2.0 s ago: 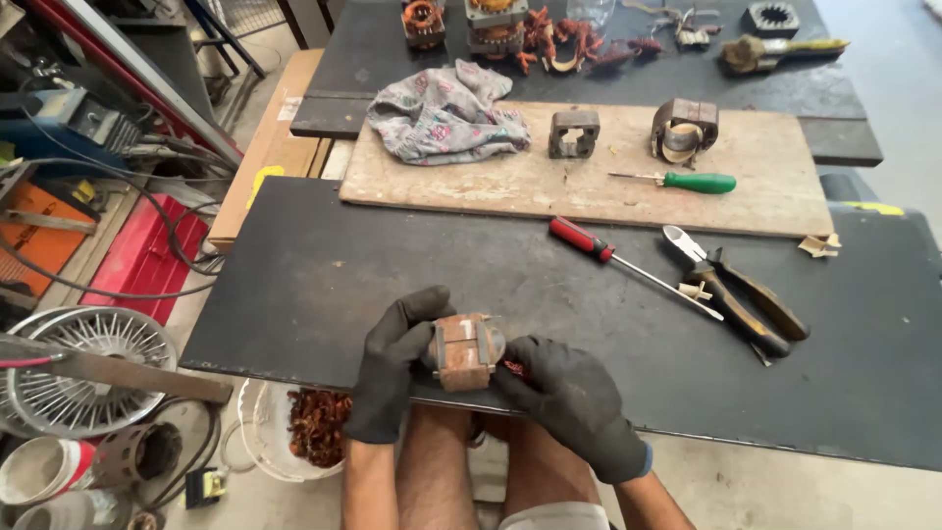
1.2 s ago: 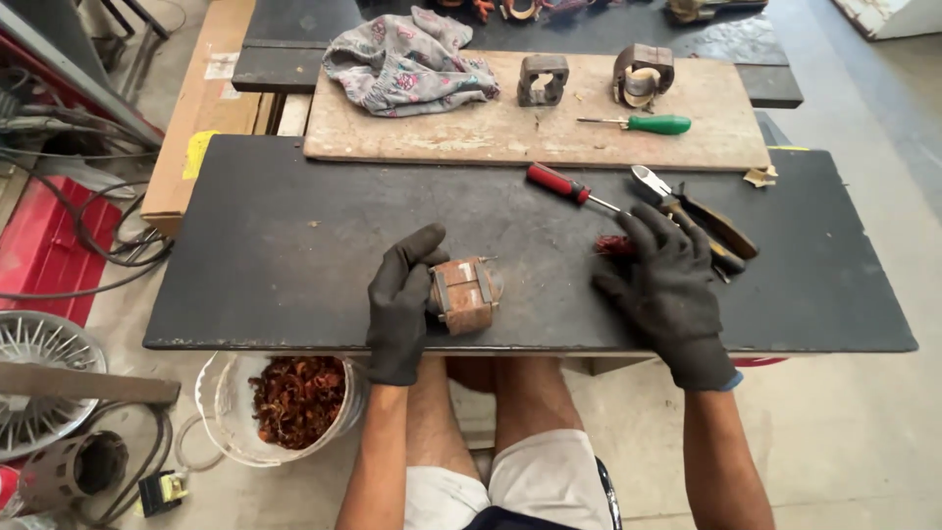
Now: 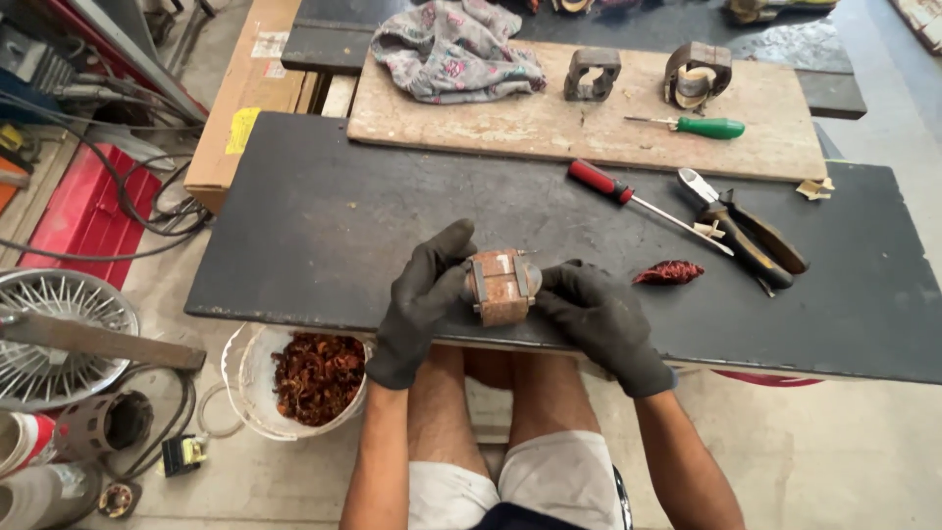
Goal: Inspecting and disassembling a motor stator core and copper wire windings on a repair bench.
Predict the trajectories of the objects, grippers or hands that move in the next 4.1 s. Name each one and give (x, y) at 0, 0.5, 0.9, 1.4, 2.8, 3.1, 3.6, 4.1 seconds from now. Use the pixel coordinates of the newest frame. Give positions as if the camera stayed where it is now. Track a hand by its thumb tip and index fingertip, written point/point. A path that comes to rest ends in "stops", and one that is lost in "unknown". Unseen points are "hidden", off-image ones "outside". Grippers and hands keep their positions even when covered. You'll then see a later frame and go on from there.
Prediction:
left hand: (461, 267)/(460, 223) (462, 270)/(471, 221) (482, 274)/(474, 226) (480, 273)/(472, 224) (446, 257)/(468, 226) (459, 270)/(466, 227) stops
right hand: (528, 299)/(532, 283) (519, 298)/(522, 267) (623, 231)/(628, 215) (545, 290)/(533, 265) (519, 301)/(528, 296) (516, 303)/(519, 280) (517, 305)/(522, 287) (546, 268)/(556, 252)

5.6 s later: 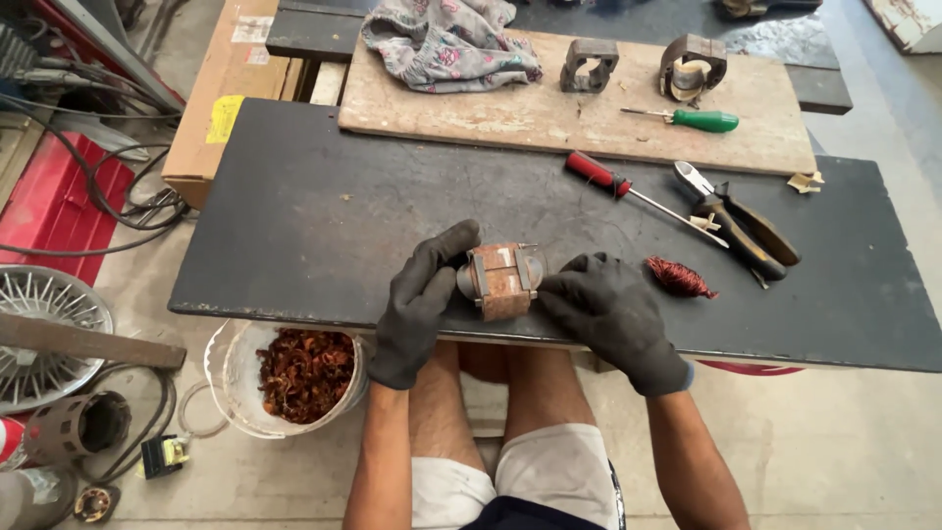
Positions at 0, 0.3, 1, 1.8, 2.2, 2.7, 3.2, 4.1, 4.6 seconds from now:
left hand: (444, 264)/(460, 222) (440, 262)/(462, 223) (459, 269)/(468, 223) (452, 252)/(463, 221) (453, 250)/(465, 221) (450, 249)/(464, 218) (452, 252)/(466, 220) (450, 249)/(463, 221) (463, 269)/(465, 225)
right hand: (543, 301)/(545, 289) (540, 311)/(531, 294) (528, 305)/(522, 277) (616, 251)/(606, 220) (552, 281)/(521, 239) (540, 288)/(546, 248) (527, 300)/(545, 219) (559, 238)/(554, 241) (525, 254)/(524, 256)

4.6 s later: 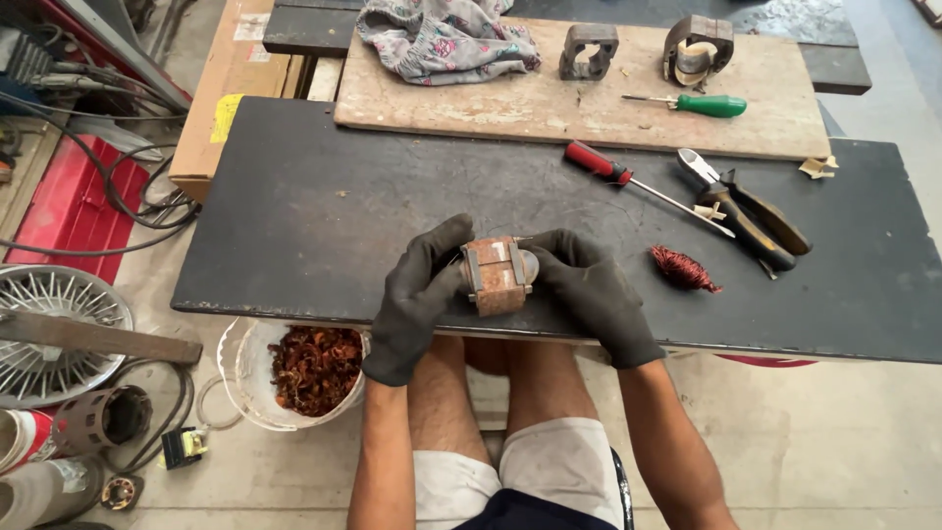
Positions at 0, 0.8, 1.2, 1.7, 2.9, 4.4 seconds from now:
left hand: (459, 264)/(461, 220) (449, 252)/(456, 216) (447, 250)/(455, 216) (446, 250)/(455, 216) (450, 243)/(453, 217) (441, 248)/(452, 220)
right hand: (522, 247)/(522, 250) (642, 211)/(688, 165) (525, 248)/(521, 222) (547, 250)/(550, 219) (633, 199)/(653, 176) (553, 273)/(562, 240)

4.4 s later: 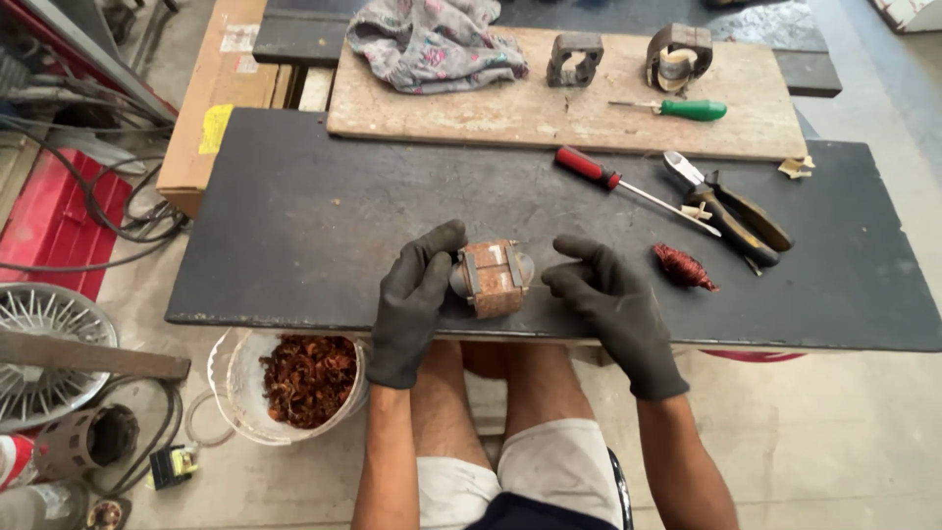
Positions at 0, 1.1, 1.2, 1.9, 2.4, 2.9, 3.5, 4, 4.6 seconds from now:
left hand: (440, 252)/(450, 225) (451, 267)/(458, 224) (445, 266)/(456, 223) (483, 270)/(468, 230) (475, 283)/(473, 234) (485, 296)/(476, 233) (492, 280)/(478, 227) (492, 281)/(476, 230) (440, 253)/(442, 221)
right hand: (550, 275)/(557, 243) (526, 273)/(531, 237) (530, 281)/(535, 240) (606, 268)/(607, 243) (719, 256)/(751, 193) (797, 231)/(801, 188) (523, 237)/(525, 215) (524, 239)/(523, 227) (544, 263)/(556, 234)

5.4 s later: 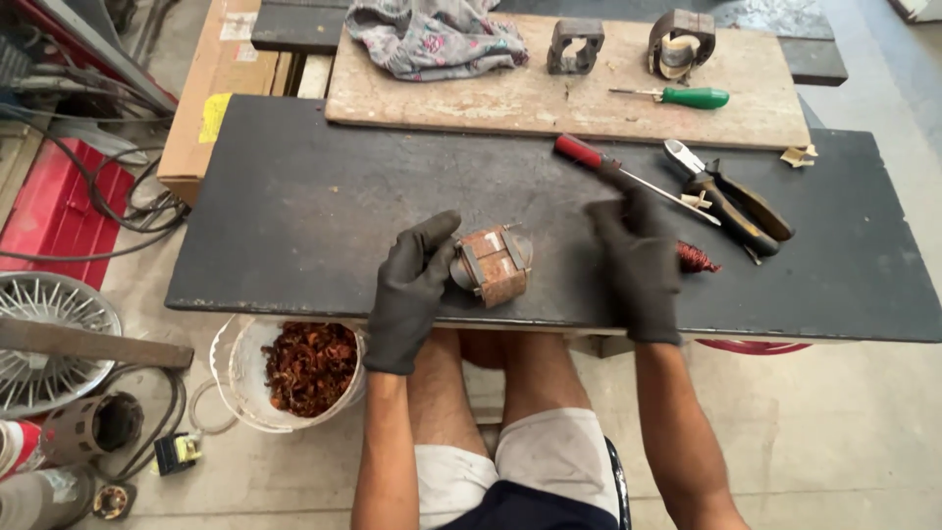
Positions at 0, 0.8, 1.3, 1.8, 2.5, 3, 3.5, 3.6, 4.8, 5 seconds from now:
left hand: (449, 241)/(447, 211) (462, 249)/(455, 216) (438, 239)/(450, 212) (453, 253)/(453, 211) (454, 251)/(451, 218) (449, 246)/(449, 218) (462, 261)/(450, 218) (478, 275)/(454, 216) (464, 264)/(458, 224) (450, 255)/(456, 222)
right hand: (591, 205)/(604, 174) (520, 232)/(543, 188) (544, 252)/(553, 216) (526, 256)/(539, 195) (547, 225)/(562, 194) (547, 230)/(561, 189) (518, 276)/(527, 200) (510, 275)/(521, 197) (519, 262)/(518, 211) (520, 262)/(519, 210)

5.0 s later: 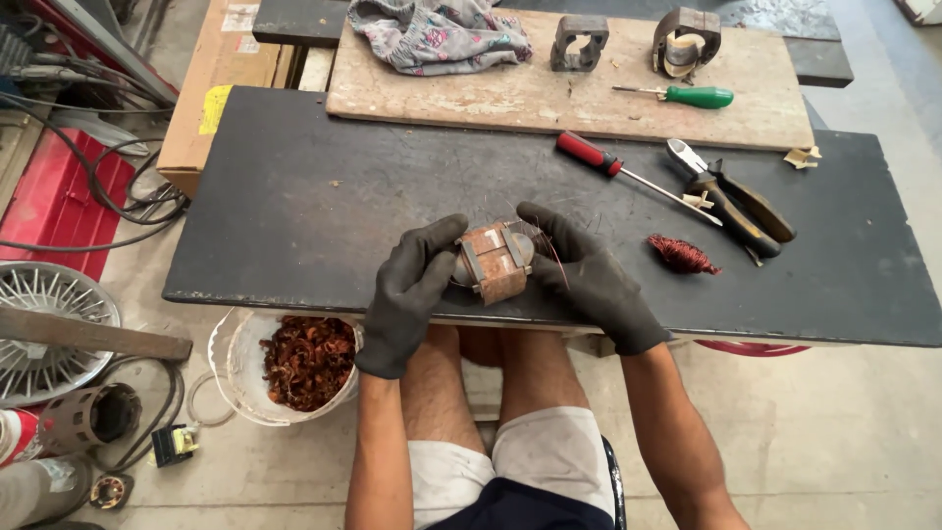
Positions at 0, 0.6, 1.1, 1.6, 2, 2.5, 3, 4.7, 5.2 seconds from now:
rusty motor stator core: (493, 261) (491, 262) (488, 262) (487, 262) (463, 255) (349, 226) (350, 224) (360, 206) (360, 206)
left hand: (448, 253)/(455, 220) (449, 249)/(464, 223) (455, 256)/(469, 214) (481, 285)/(432, 205) (493, 302)/(451, 216) (383, 265)/(299, 195) (387, 265)/(299, 194) outside/(396, 527) outside
right hand: (519, 261)/(518, 209) (524, 265)/(520, 212) (706, 165)/(732, 144) (682, 233)/(682, 184) (787, 334)/(754, 270) (643, 220)/(605, 146) (714, 123)/(719, 91) unknown

